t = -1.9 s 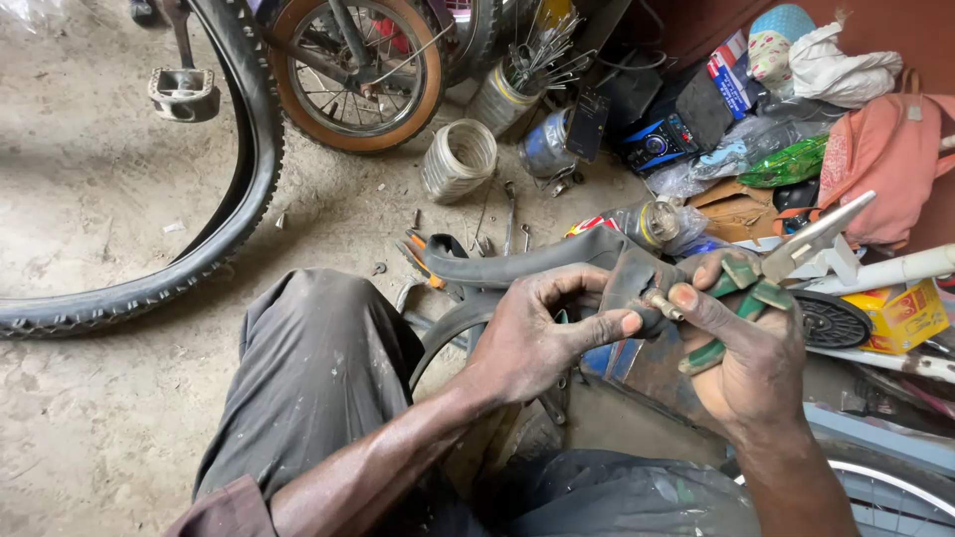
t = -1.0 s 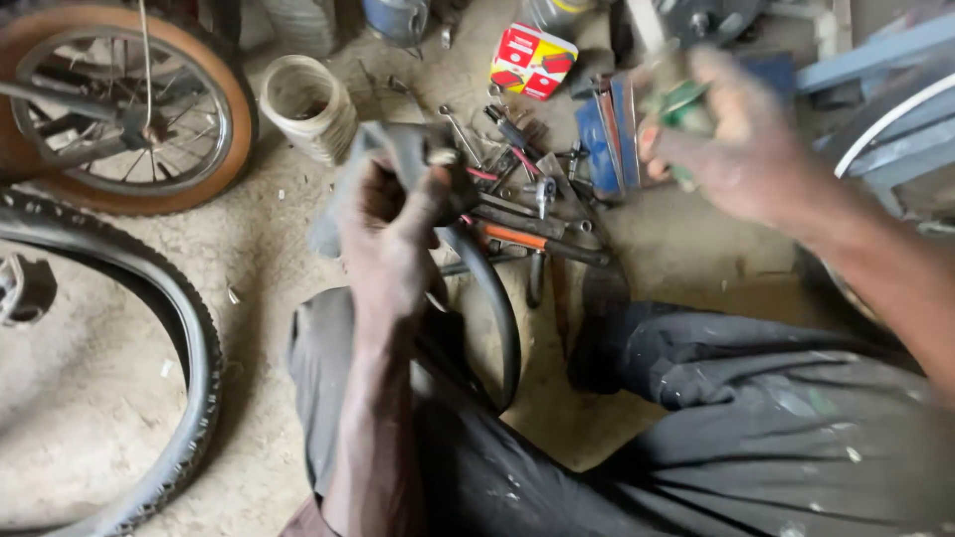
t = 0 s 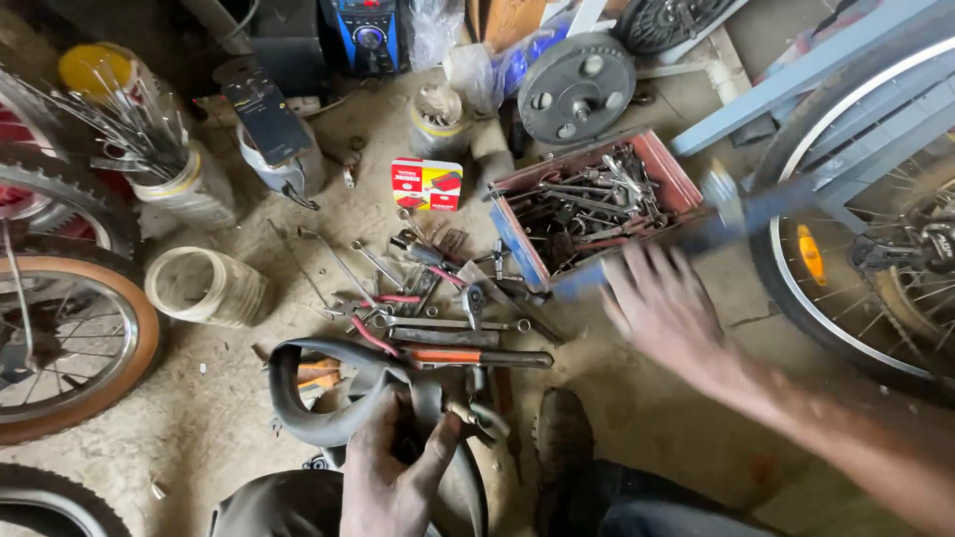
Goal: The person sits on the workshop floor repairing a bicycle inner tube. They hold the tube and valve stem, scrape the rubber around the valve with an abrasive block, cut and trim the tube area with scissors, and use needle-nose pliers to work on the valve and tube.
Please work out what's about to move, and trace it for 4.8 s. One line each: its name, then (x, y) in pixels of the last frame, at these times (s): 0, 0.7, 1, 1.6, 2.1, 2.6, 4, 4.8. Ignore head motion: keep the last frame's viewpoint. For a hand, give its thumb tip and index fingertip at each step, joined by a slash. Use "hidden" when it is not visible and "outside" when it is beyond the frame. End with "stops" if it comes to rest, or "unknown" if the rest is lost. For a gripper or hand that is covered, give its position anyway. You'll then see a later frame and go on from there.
gray rubber inner tube: (373, 373) (409, 381) (361, 382) (201, 454) outside outside outside outside
blue and red metal toolbox lid: (694, 239) (604, 305) stops
red-handled scissors: hidden hidden hidden (493, 190) (451, 247) outside outside (185, 501)
left hand: (453, 427)/(444, 407) (464, 441)/(454, 414) (399, 452)/(387, 422) (252, 527)/(205, 472) outside outside outside outside
right hand: (610, 289)/(617, 255) (601, 357)/(608, 356) (561, 196)/(564, 188) (505, 187)/(508, 187) (497, 258)/(479, 244) outside outside outside/(198, 521)

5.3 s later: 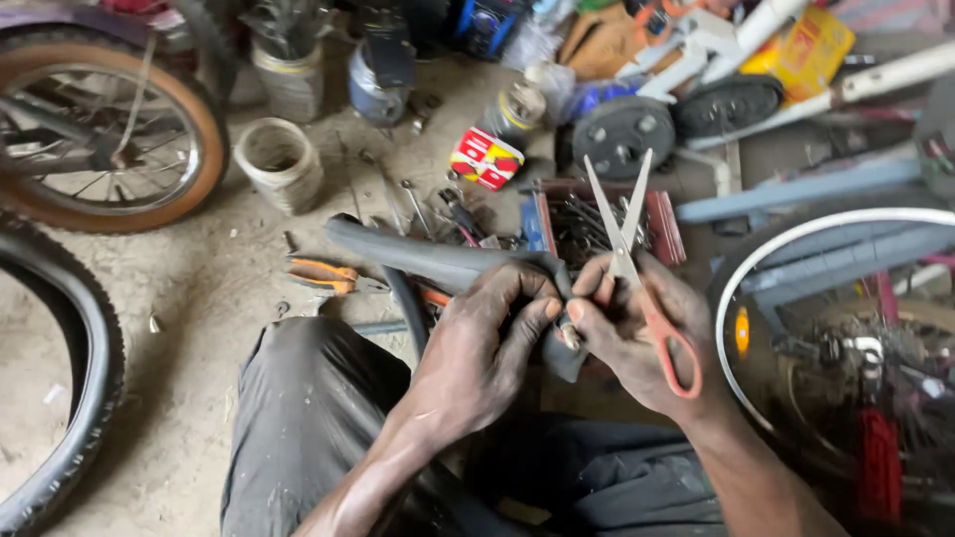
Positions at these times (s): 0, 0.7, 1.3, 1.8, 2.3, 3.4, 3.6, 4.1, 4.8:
gray rubber inner tube: (463, 265) (373, 309) (332, 287) (316, 298) (324, 300) (364, 296) (357, 301) (350, 313) (354, 319)
red-handled scissors: (630, 276) (570, 256) (515, 321) (518, 339) (518, 337) (579, 337) (577, 335) (583, 288) (548, 313)
left hand: (547, 317)/(546, 310) (472, 293)/(475, 300) (413, 280)/(423, 275) (412, 286)/(425, 283) (423, 294)/(424, 294) (461, 317)/(458, 315) (461, 313)/(458, 313) (459, 310)/(461, 308) (465, 316)/(472, 319)
right hand: (576, 319)/(585, 296) (634, 270)/(546, 260) (591, 391)/(488, 316) (565, 390)/(499, 341) (582, 349)/(502, 334) (632, 357)/(584, 333) (633, 354)/(582, 336) (623, 349)/(572, 298) (585, 338)/(552, 296)

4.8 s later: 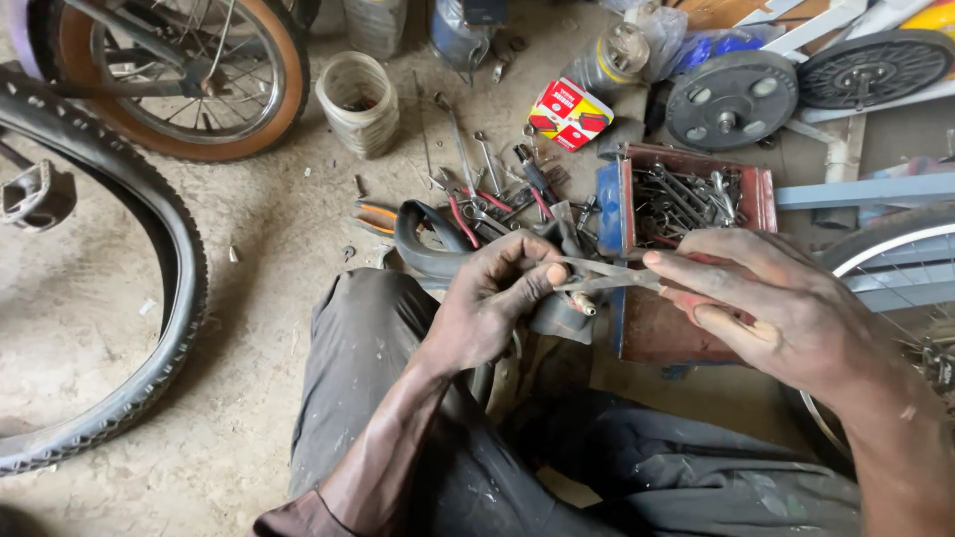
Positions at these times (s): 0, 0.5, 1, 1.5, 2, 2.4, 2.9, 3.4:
gray rubber inner tube: (436, 261) (427, 270) (418, 270) (411, 258) (410, 260) (416, 260) (417, 255) (426, 247)
red-handled scissors: (651, 279) (645, 291) (622, 303) (615, 304) (608, 310) (607, 316) (612, 304) (742, 258)
dark abrasive sandpaper piece: hidden (480, 372) (478, 371) (463, 378) (458, 378) (463, 381) (479, 375) (506, 364)
left hand: (557, 271)/(563, 275) (550, 283)/(549, 257) (530, 289)/(554, 267) (503, 260)/(563, 264) (490, 254)/(560, 269) (498, 255)/(567, 275) (501, 252)/(560, 252) (482, 250)/(505, 209)
right hand: (688, 312)/(662, 261) (684, 312)/(655, 275) (664, 316)/(629, 288) (665, 306)/(628, 283) (663, 315)/(620, 290) (655, 319)/(614, 294) (680, 304)/(621, 298) (735, 285)/(745, 229)

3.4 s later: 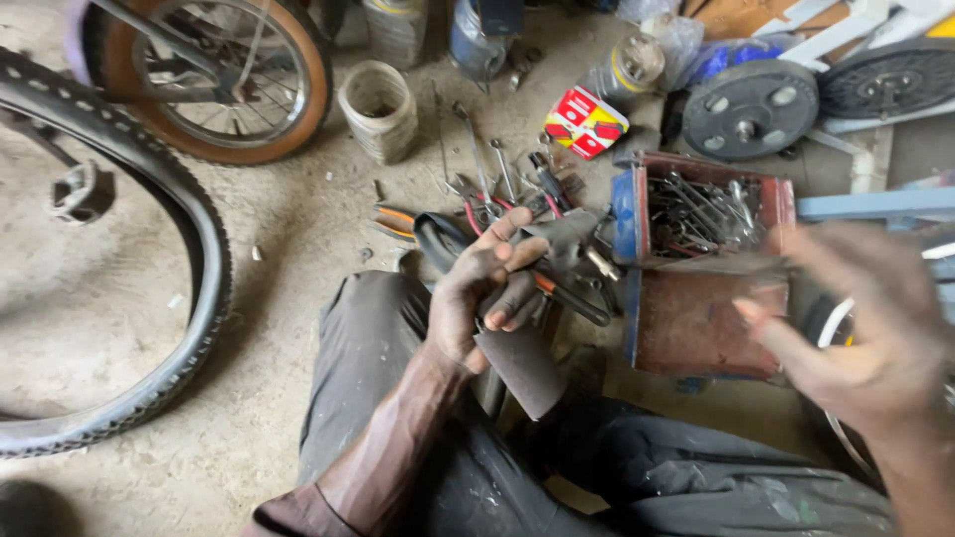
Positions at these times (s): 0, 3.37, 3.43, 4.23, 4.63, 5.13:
gray rubber inner tube: (448, 254) hidden hidden (527, 219) (480, 213) (456, 216)
red-handled scissors: (761, 273) hidden hidden (729, 212) (662, 345) (653, 321)
dark abrasive sandpaper piece: (522, 370) hidden hidden (599, 367) (571, 342) (547, 357)

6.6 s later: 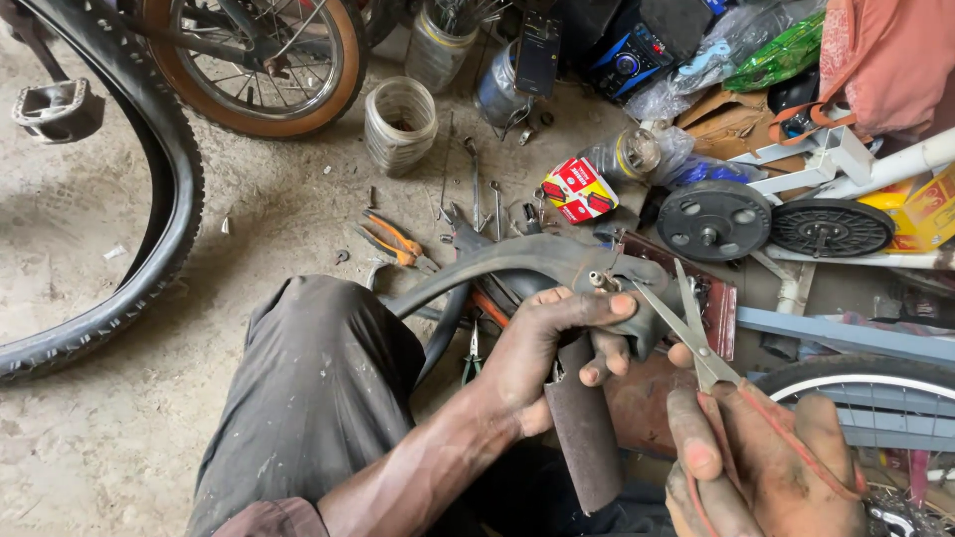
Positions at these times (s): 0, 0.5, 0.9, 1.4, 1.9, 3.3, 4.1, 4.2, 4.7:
gray rubber inner tube: (522, 254) (515, 242) (513, 247) (495, 244) (500, 251) (501, 250) (486, 244) (488, 240) (497, 246)
red-handled scissors: (710, 367) (701, 388) (727, 385) (693, 384) (693, 376) (710, 364) (647, 369) (669, 374) (679, 389)
dark abrasive sandpaper piece: (583, 437) (572, 414) (566, 409) (559, 402) (582, 387) (582, 377) (574, 373) (573, 372) (551, 404)
left hand: (617, 308)/(634, 319) (619, 325)/(627, 314) (636, 343)/(632, 334) (581, 263)/(602, 317) (587, 269)/(610, 295) (593, 268)/(616, 280) (600, 271)/(605, 258) (585, 258)/(600, 275) (568, 253)/(587, 290)
right hand: (777, 392)/(702, 427) (795, 469)/(684, 367) (841, 453)/(724, 364) (811, 447)/(693, 365) (801, 450)/(650, 356) (826, 423)/(668, 348) (622, 446)/(662, 354) (677, 454)/(675, 353) (786, 471)/(684, 358)

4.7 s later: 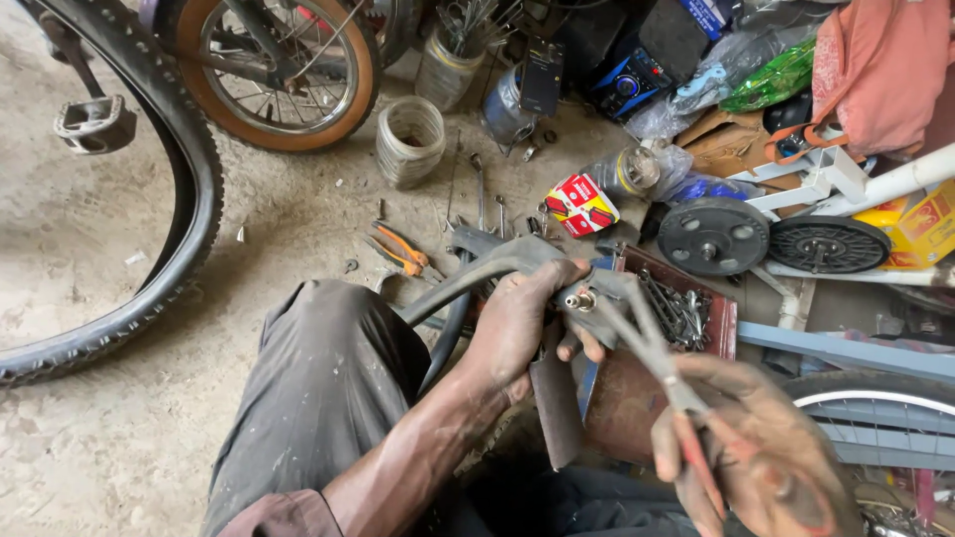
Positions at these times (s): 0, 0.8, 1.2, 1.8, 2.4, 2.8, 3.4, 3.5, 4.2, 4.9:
gray rubber inner tube: (507, 258) (557, 304) (561, 313) (560, 322) (564, 319) (571, 310) (576, 299) (576, 301) (521, 246) (538, 253)
red-handled scissors: (679, 394) (696, 332) (702, 336) (716, 337) (726, 343) (746, 349) (756, 336) (757, 336) (719, 394) (683, 359)
dark abrasive sandpaper piece: (557, 409) (573, 448) (581, 450) (593, 458) (598, 459) (597, 454) (597, 427) (597, 423) (597, 393) (616, 386)
left hand: (574, 266)/(592, 301) (634, 338)/(643, 382) (637, 340)/(647, 370) (645, 346)/(656, 371) (653, 347)/(666, 375) (665, 346)/(654, 416) (671, 351)/(667, 413) (670, 349)/(669, 414) (568, 251)/(617, 302) (579, 259)/(622, 282)
right hand: (779, 470)/(684, 366) (683, 374)/(707, 311) (688, 375)/(717, 320) (696, 380)/(737, 326) (701, 390)/(751, 333) (718, 400)/(778, 340) (733, 380)/(776, 327) (733, 377)/(777, 330) (806, 464)/(728, 410) (739, 423)/(703, 370)

